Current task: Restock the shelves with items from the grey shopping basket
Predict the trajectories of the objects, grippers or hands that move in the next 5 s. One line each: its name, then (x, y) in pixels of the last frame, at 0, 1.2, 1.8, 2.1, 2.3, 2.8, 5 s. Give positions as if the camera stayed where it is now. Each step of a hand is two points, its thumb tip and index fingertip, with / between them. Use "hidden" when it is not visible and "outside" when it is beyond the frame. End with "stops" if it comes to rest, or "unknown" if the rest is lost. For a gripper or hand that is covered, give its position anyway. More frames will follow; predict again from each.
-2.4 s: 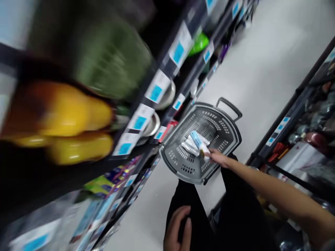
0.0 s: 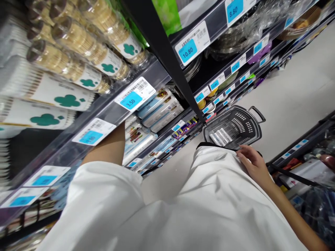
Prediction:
right hand: (238, 154)/(238, 147) (248, 150)/(244, 147) (231, 139)/(230, 138) (226, 139)/(228, 137) (225, 138)/(227, 136) (227, 141)/(224, 139) (235, 154)/(232, 146)

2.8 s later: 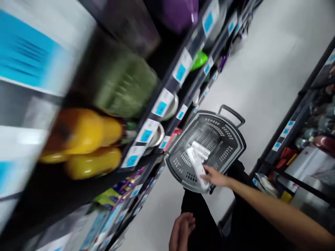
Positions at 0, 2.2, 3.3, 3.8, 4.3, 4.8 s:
blue and white plastic wrap roll: (202, 149) (202, 149) (202, 149) (199, 146) (194, 163) outside

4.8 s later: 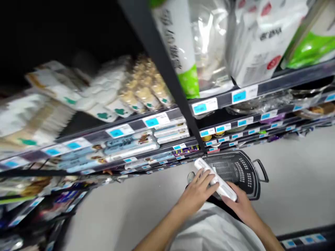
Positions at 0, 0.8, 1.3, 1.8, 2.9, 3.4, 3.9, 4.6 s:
blue and white plastic wrap roll: (215, 179) hidden hidden (176, 130) hidden hidden hidden hidden
blue and white plastic wrap roll: (210, 175) (210, 175) (210, 175) (210, 175) (210, 175) (207, 174) (215, 169) (203, 166)
blue and white plastic wrap roll: (214, 175) (214, 175) (214, 175) (214, 175) (214, 175) (213, 176) (222, 172) (213, 183)
right hand: (222, 196)/(220, 184) (216, 194)/(220, 181) (224, 204)/(227, 193) (230, 202)/(231, 192) (216, 182)/(217, 181) (207, 181)/(210, 178) (213, 178)/(217, 176) (208, 175)/(206, 175)

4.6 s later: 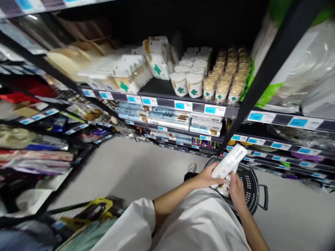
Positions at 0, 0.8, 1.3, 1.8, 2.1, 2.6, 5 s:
blue and white plastic wrap roll: (228, 181) (240, 183) (237, 186) (239, 181) (230, 163) (195, 164) hidden
right hand: (230, 173)/(224, 172) (232, 186)/(232, 181) (229, 189)/(229, 184) (229, 183)/(230, 178) (219, 172)/(226, 162) (196, 170)/(196, 161) unknown

